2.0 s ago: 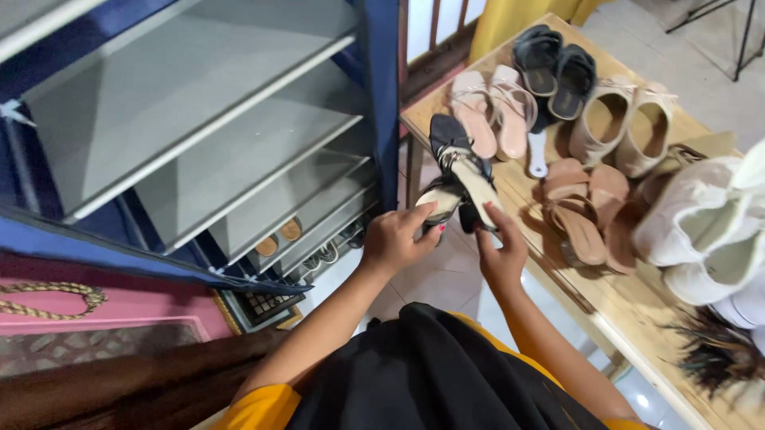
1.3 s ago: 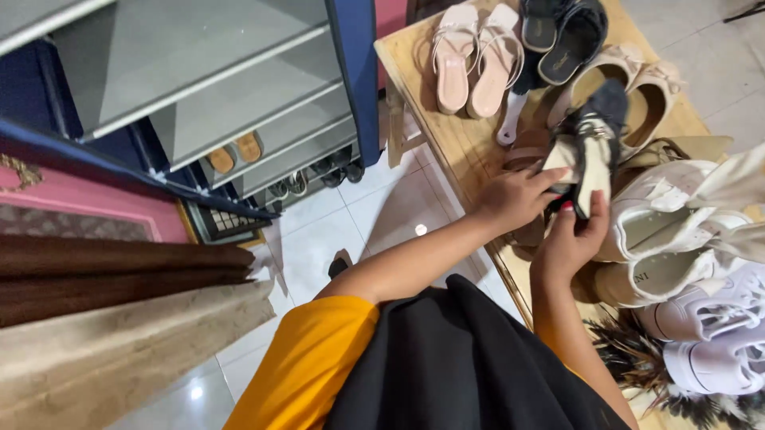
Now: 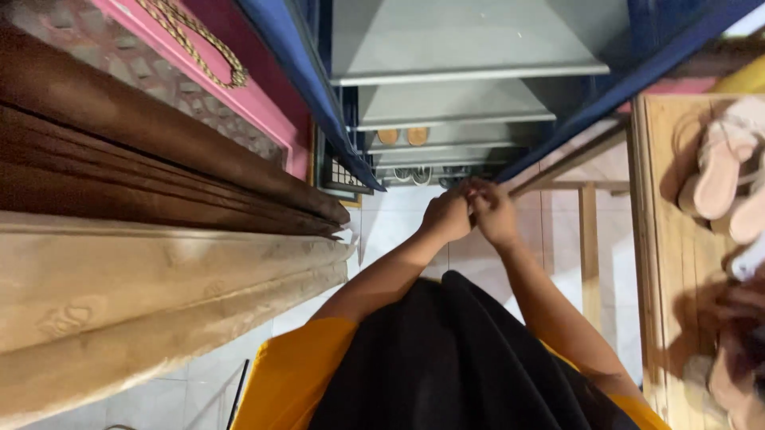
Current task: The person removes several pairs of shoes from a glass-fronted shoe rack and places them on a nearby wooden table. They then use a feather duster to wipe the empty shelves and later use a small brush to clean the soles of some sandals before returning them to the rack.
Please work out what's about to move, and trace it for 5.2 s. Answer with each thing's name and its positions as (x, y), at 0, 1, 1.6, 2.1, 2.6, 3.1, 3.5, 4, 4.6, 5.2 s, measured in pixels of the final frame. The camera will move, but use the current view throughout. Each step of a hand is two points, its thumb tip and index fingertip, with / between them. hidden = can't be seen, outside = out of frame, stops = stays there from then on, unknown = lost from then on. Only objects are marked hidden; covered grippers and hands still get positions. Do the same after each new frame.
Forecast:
brown bow slide sandal: (387, 136) (387, 136) (401, 141) (411, 144) (403, 156) (411, 170) (479, 193) outside outside outside
brown bow slide sandal: (417, 136) (417, 136) (424, 141) (429, 144) (443, 165) (456, 188) (518, 226) outside outside outside
left hand: (478, 211)/(472, 188) (422, 179)/(413, 167) (406, 124)/(391, 119) (410, 139)/(401, 145) (406, 168)/(405, 177) (418, 181)/(412, 194) (470, 224)/(467, 229) (682, 336)/(690, 327) outside outside
right hand: (474, 194)/(475, 181) (454, 179)/(462, 177) (419, 128)/(430, 128) (442, 135)/(436, 140) (457, 172)/(452, 180) (473, 196)/(467, 198) (525, 241)/(519, 235) (763, 417)/outside outside outside

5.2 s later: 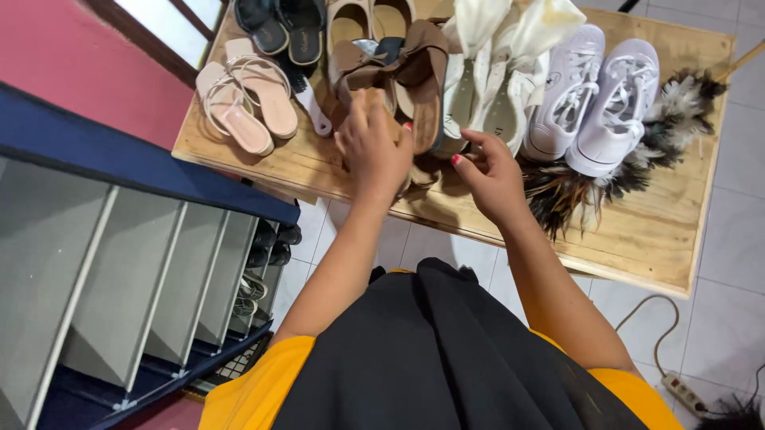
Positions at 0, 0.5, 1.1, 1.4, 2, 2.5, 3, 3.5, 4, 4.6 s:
brown bow slide sandal: (365, 91) (380, 104) stops
feather duster with wooden handle: (646, 146) (667, 131) (664, 138) (677, 160) (603, 201) (388, 207) (123, 306) outside outside outside
left hand: (410, 129)/(381, 94) (558, 192)/(561, 163) (568, 193)/(570, 188) (627, 167)/(631, 159) (519, 207)/(519, 184) (238, 253)/(251, 231) (265, 309)/(251, 278) (55, 242)/(67, 238) outside outside
right hand: (458, 161)/(463, 134) (625, 168)/(628, 158) (637, 181)/(628, 173) (648, 179)/(684, 168) (629, 169)/(686, 149) (499, 180)/(503, 176) (311, 286)/(307, 270) (305, 259)/(256, 225) (225, 228)/(197, 209) (22, 319)/outside

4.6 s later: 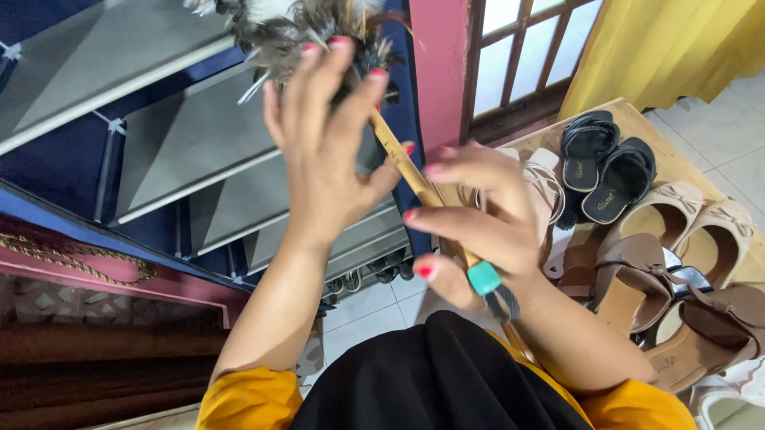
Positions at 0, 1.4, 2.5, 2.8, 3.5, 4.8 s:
feather duster with wooden handle: (335, 54) (220, 29) (159, 60) (274, 2) (238, 16) (118, 42)
left hand: (400, 148)/(378, 78) (310, 83)/(285, 57) (291, 76)/(276, 61) (367, 70)/(357, 50) (355, 62)/(335, 71) (238, 105)/(219, 98)
right hand: (409, 248)/(413, 207) (216, 133)/(267, 132) (320, 82)/(333, 112) (266, 158)/(319, 152) (256, 160)/(321, 158) (114, 195)/(192, 177)

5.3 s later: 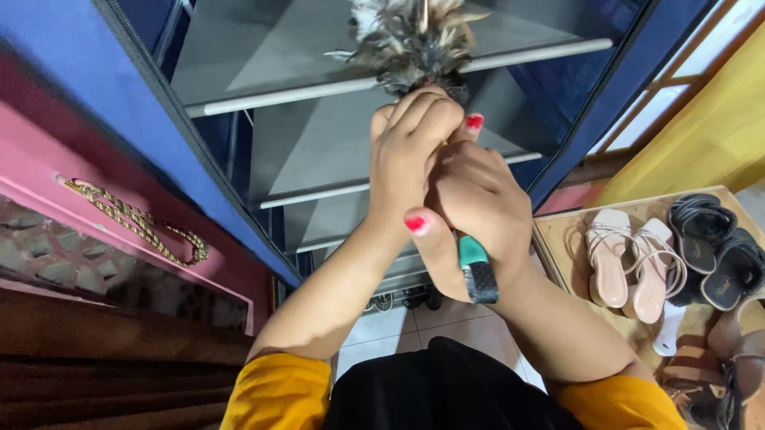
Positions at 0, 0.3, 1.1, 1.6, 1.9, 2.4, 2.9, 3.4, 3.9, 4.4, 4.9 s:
feather duster with wooden handle: (418, 50) (336, 64) (300, 71) (395, 50) (591, 53) (651, 64) (500, 93) (481, 102) (430, 117) (404, 114) (370, 94)
left hand: (481, 132)/(456, 131) (451, 134)/(431, 132) (416, 138)/(391, 151) (494, 122)/(461, 140) (642, 154)/(622, 145) (700, 141)/(719, 112) (602, 114)/(600, 84) (607, 107)/(601, 86) (544, 139)/(545, 123) (532, 136)/(516, 140) (466, 125)/(457, 119)
right hand: (408, 212)/(443, 220) (433, 190)/(444, 205) (383, 235)/(412, 229) (444, 243)/(478, 233) (629, 230)/(643, 250) outside outside outside (746, 241)/(700, 244) (650, 244)/(648, 254) (557, 257)/(539, 242)

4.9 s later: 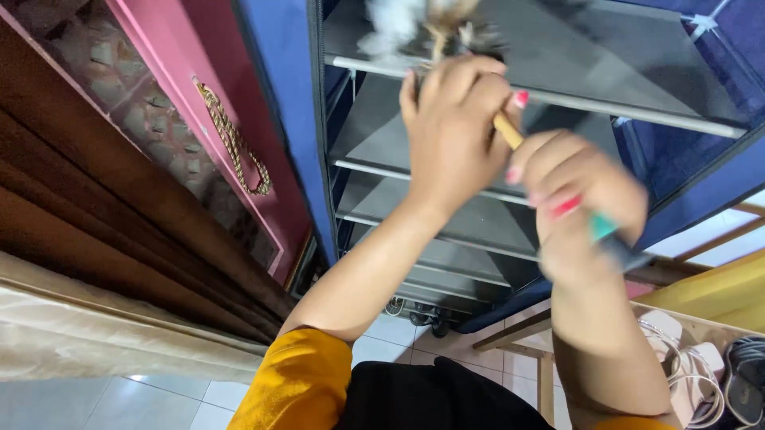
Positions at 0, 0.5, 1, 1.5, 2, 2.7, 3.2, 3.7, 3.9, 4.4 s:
feather duster with wooden handle: (448, 38) (463, 41) (507, 41) (471, 21) (445, 12) (366, 22) (386, 8) (604, 55) (577, 84) (658, 115)
left hand: (518, 111)/(513, 100) (528, 130)/(520, 107) (545, 146)/(541, 130) (488, 107)/(478, 94) (463, 106)/(460, 85) (440, 110)/(438, 92) (463, 110)/(455, 95) (605, 192)/(608, 168) (628, 185)/(645, 171) (714, 224)/(700, 204)
right hand: (558, 201)/(546, 205) (532, 182)/(523, 191) (496, 186)/(514, 208) (386, 166)/(419, 172) (362, 163)/(404, 173) (475, 161)/(475, 173) (419, 162)/(440, 176) (531, 213)/(577, 223) (756, 248)/(713, 265) outside/(746, 320)

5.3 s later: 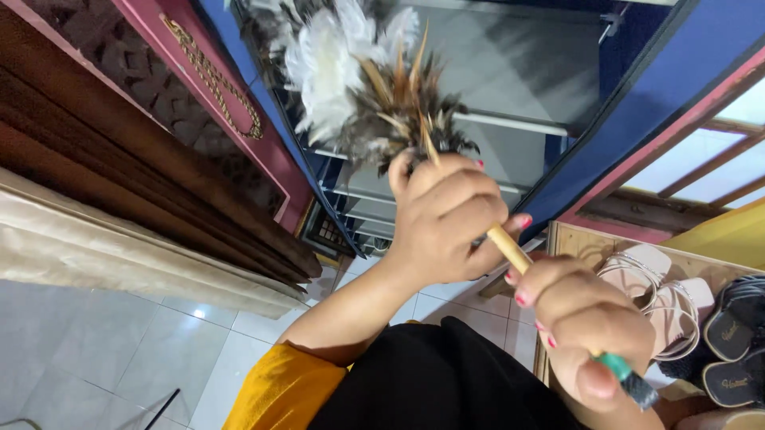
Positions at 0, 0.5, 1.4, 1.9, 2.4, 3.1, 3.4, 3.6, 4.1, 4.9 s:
feather duster with wooden handle: (400, 113) (487, 126) (441, 97) (407, 94) (464, 95) (522, 108) (606, 111) (549, 112) (358, 101) (498, 113)
left hand: (526, 221)/(495, 218) (544, 225)/(545, 208) (479, 183)/(461, 181) (439, 178)/(422, 177) (500, 193)/(482, 187) (588, 199)/(572, 196) (623, 211)/(613, 203) (556, 208)/(543, 198) (429, 174)/(410, 179) (518, 193)/(504, 189)
right hand: (607, 394)/(548, 343) (577, 300)/(561, 305) (397, 229)/(426, 239) (344, 232)/(378, 233) (418, 244)/(448, 245) (602, 255)/(590, 263) (559, 229)/(581, 245) (470, 244)/(506, 247) (391, 240)/(417, 236) (427, 267)/(463, 259)

